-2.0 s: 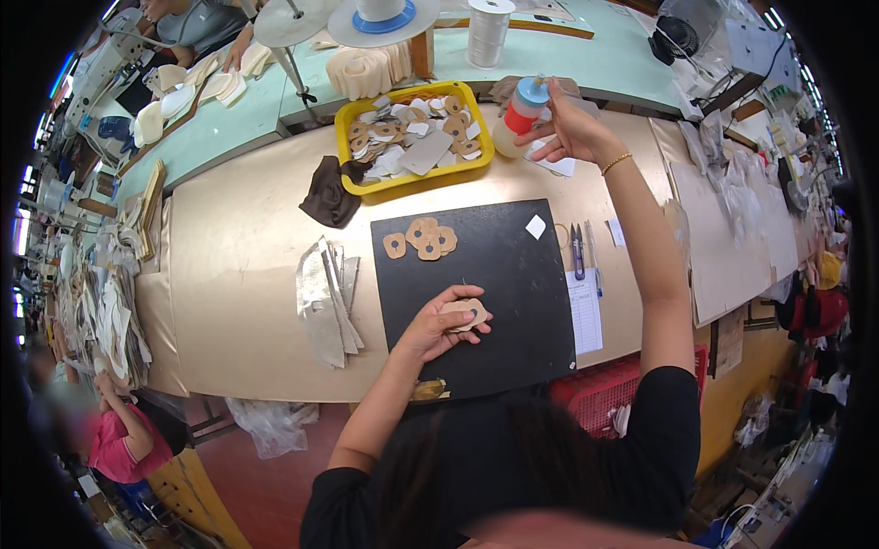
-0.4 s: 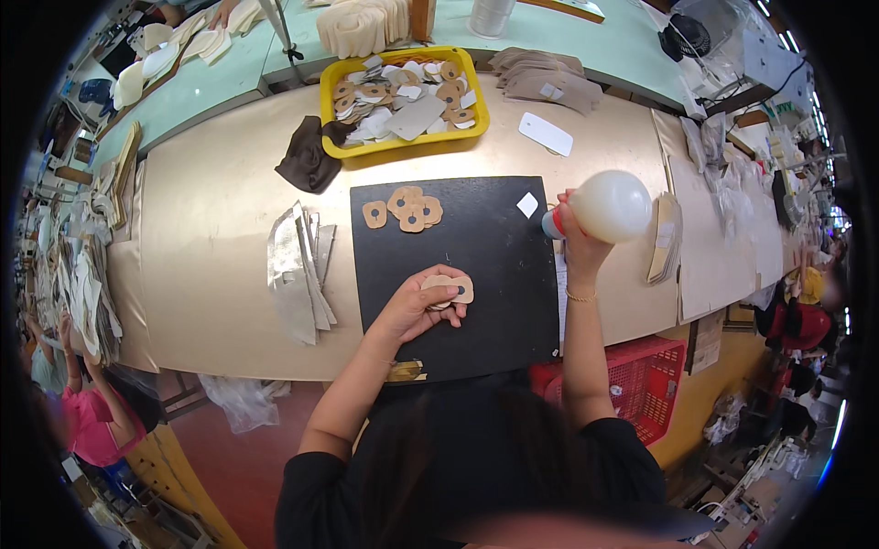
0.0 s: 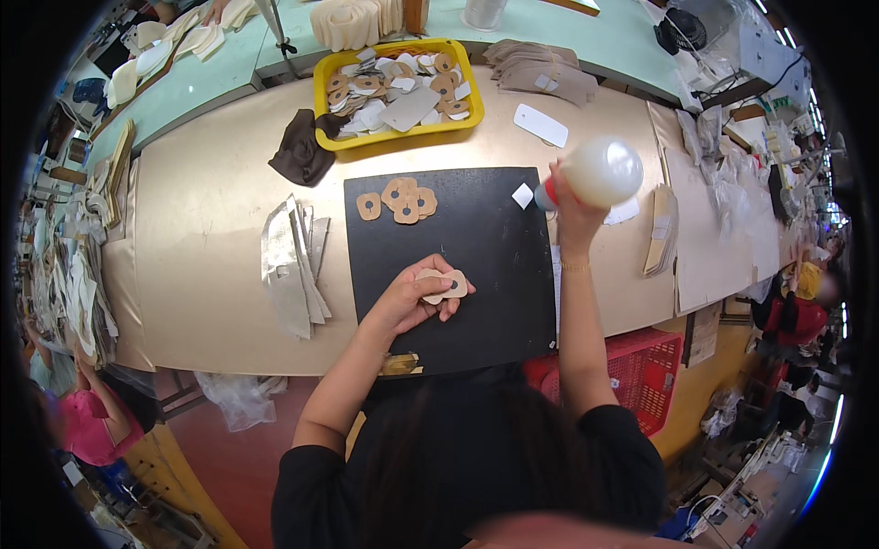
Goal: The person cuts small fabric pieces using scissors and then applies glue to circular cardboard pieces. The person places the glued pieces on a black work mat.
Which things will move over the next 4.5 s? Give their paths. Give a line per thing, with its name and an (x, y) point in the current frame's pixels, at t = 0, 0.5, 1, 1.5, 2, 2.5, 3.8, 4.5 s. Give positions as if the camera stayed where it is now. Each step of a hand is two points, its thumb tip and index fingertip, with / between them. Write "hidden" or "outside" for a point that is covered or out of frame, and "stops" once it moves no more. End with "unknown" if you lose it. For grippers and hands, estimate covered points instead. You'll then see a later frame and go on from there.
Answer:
glue bottle with blue cap and red band: (591, 177) (593, 192) (593, 199) (622, 189) (581, 188) (612, 197) (633, 191) (629, 186)
stack of brown cardboard rings: (441, 285) (438, 286) (440, 285) (438, 290) (500, 281) (515, 319) (464, 297) (458, 293)
left hand: (449, 281)/(450, 275) (449, 280)/(453, 269) (453, 276)/(456, 274) (456, 276)/(454, 282) (552, 287)/(548, 251) (547, 291)/(550, 287) (483, 287)/(487, 283) (487, 285)/(486, 278)
right hand: (553, 173)/(563, 166) (551, 181)/(561, 176) (555, 188)/(567, 181) (626, 181)/(606, 168) (620, 167)/(573, 158) (653, 180)/(600, 159) (668, 196)/(627, 170) (671, 180)/(618, 165)

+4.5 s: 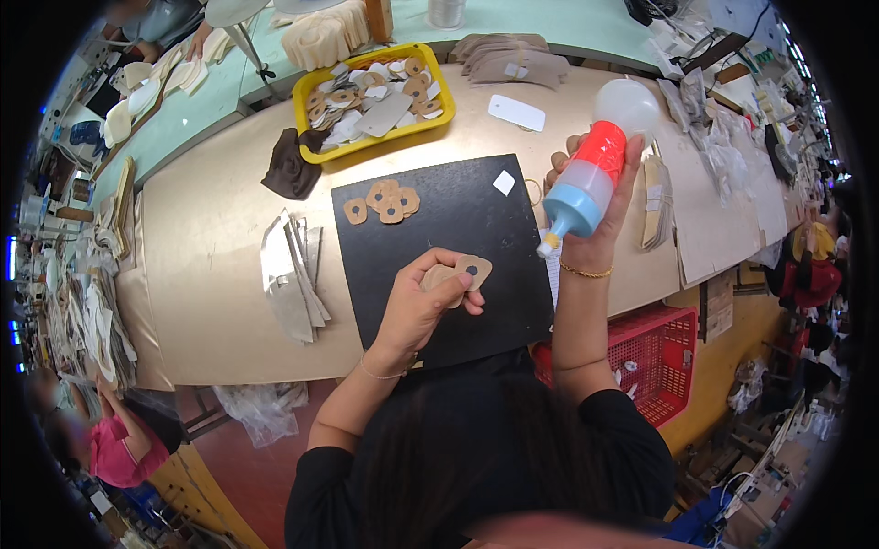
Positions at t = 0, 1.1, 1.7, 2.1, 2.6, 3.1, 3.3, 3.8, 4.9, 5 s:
glue bottle with blue cap and red band: (602, 155) (637, 244) (596, 285) (618, 241) (611, 230) (591, 236) (584, 247) (602, 247) (586, 224) (589, 222)
stack of brown cardboard rings: (442, 283) (432, 263) (432, 252) (420, 239) (388, 232) (415, 253) (415, 254) (408, 250) (420, 254) (419, 255)
brown cardboard ring: (472, 270) (462, 243) (466, 229) (454, 220) (416, 198) stops
brown cardboard ring: hidden hidden hidden hidden (401, 222) (444, 239) (446, 241) (448, 239) (455, 243) (457, 242)
left hand: (469, 272)/(469, 266) (455, 243)/(449, 245) (463, 230)/(454, 241) (447, 223)/(440, 235) (397, 218)/(402, 204) (439, 239)/(438, 225) (440, 238)/(442, 232) (440, 234)/(433, 239) (453, 236)/(443, 245) (453, 237)/(442, 246)
right hand: (644, 143)/(587, 136) (618, 311)/(606, 191) (533, 338)/(563, 238) (603, 292)/(582, 209) (600, 269)/(590, 195) (547, 288)/(565, 186) (527, 297)/(553, 195) (562, 294)/(579, 193) (547, 273)/(558, 181) (548, 261)/(564, 176)

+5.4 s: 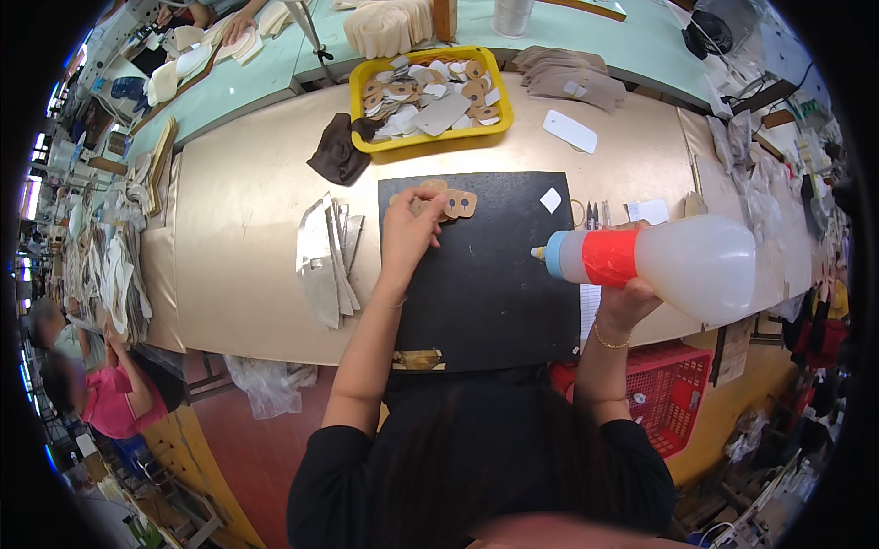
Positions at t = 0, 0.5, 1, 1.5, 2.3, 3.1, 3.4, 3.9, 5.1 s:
glue bottle with blue cap and red band: (659, 264) (633, 242) (610, 262) (623, 273) (635, 258) (620, 258) (611, 259) (625, 275) (633, 248)
stack of brown cardboard rings: (420, 207) (448, 250) (457, 256) (458, 250) (413, 226) (461, 254) (464, 258) (458, 254) (455, 257)
brown cardboard ring: hidden (483, 243) (492, 246) (495, 236) (440, 202) stops
brown cardboard ring: hidden hidden hidden hidden hidden (489, 249) (492, 253) (493, 240) (412, 201)
left hand: (445, 197)/(437, 200) (477, 244)/(474, 229) (487, 245)/(478, 244) (489, 238)/(479, 243) (413, 209)/(417, 203) (489, 245)/(494, 243) (493, 250)/(497, 249) (485, 238)/(492, 231) (486, 250)/(487, 244)
right hand: (637, 295)/(655, 222) (598, 277)/(621, 201) (560, 300)/(583, 213) (583, 315)/(598, 225) (602, 292)/(627, 221) (581, 312)/(595, 209) (561, 299)/(581, 211) (578, 315)/(606, 231) (598, 286)/(619, 204)

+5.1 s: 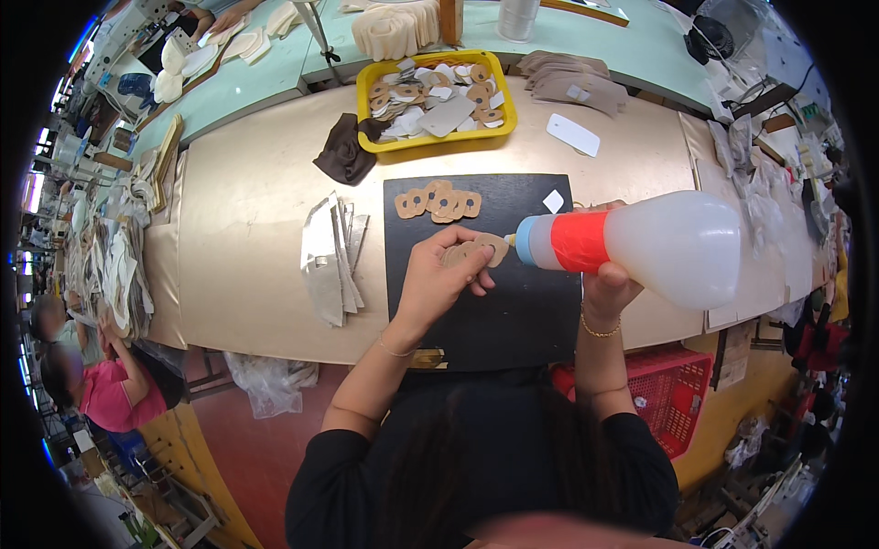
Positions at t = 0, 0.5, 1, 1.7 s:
glue bottle with blue cap and red band: (635, 246) (614, 253) (626, 274) (646, 271)
stack of brown cardboard rings: (459, 255) (470, 259) (465, 250) (449, 204)
brown cardboard ring: (490, 248) (496, 252) (495, 243) (465, 198)
left hand: (489, 249)/(490, 243) (499, 252)/(503, 251) (491, 240)/(496, 235) (475, 200)/(468, 189)
right hand: (600, 282)/(620, 204) (571, 290)/(588, 205) (586, 313)/(605, 227) (620, 306)/(641, 231)

